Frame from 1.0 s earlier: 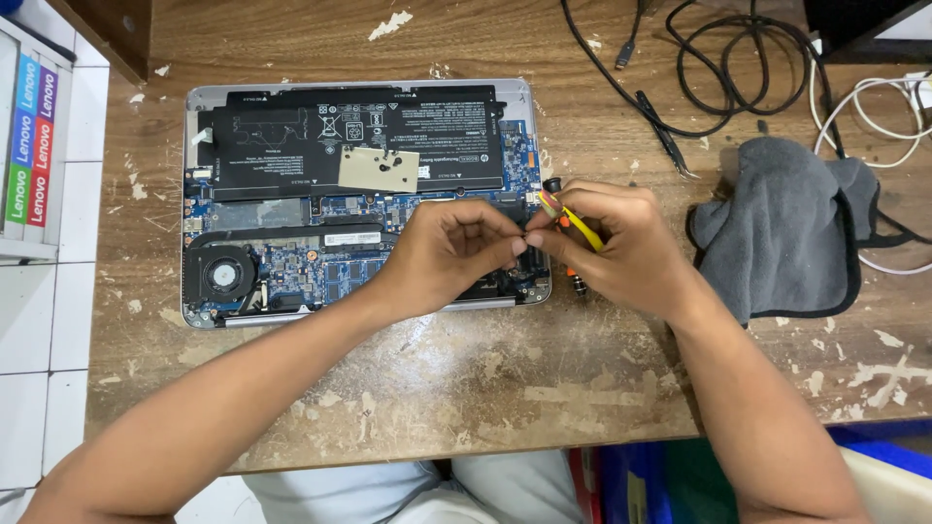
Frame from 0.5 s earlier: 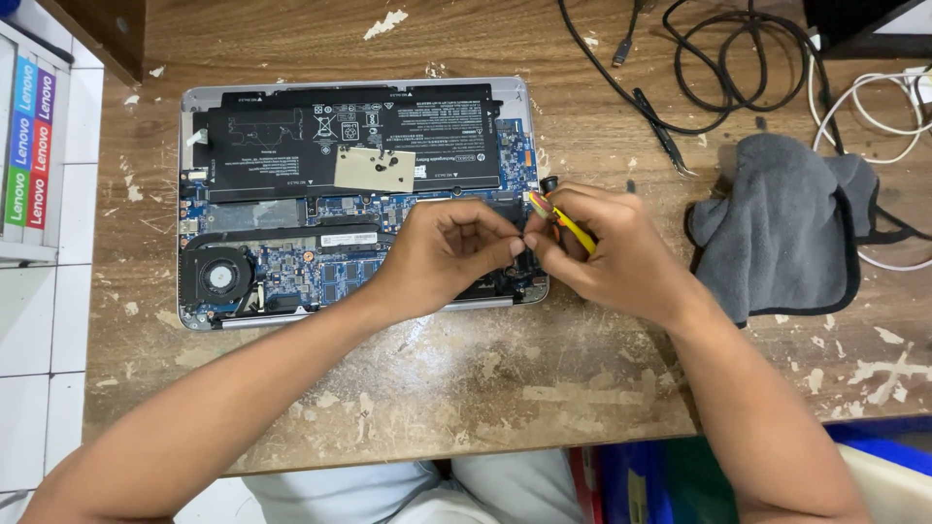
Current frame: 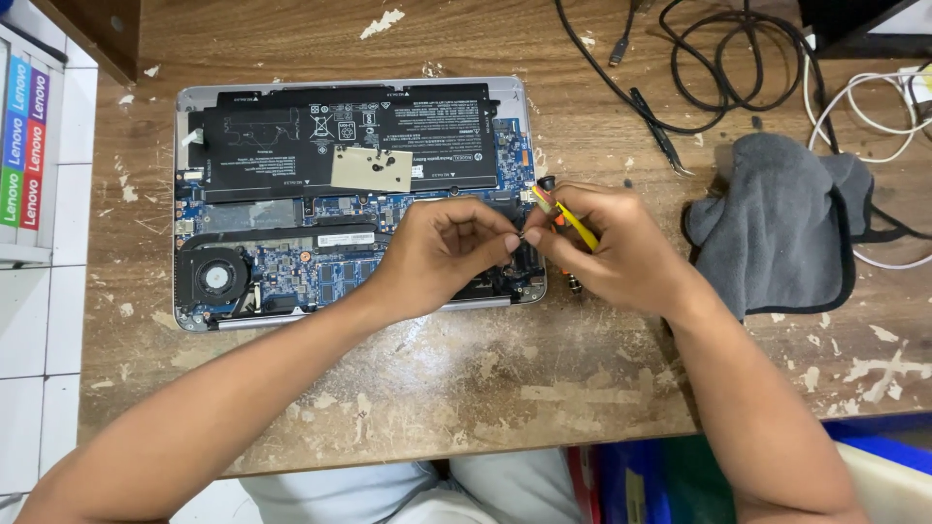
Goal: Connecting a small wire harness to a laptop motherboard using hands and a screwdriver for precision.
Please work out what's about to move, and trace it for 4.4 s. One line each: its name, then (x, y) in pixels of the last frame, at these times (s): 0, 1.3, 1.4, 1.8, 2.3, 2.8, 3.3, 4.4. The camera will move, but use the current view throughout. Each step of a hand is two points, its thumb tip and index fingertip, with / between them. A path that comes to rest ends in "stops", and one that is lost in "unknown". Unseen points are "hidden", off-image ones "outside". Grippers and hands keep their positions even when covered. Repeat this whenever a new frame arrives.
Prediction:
yellow-handled precision tool: (568, 218) (566, 222) (566, 222) (562, 226) (560, 225) (553, 233) (560, 225) (563, 227)
right hand: (531, 234)/(535, 237) (523, 238)/(542, 246) (523, 239)/(541, 246) (525, 244)/(548, 255) (519, 239)/(555, 258) (530, 238)/(528, 250) (534, 230)/(536, 246) (522, 241)/(550, 262)

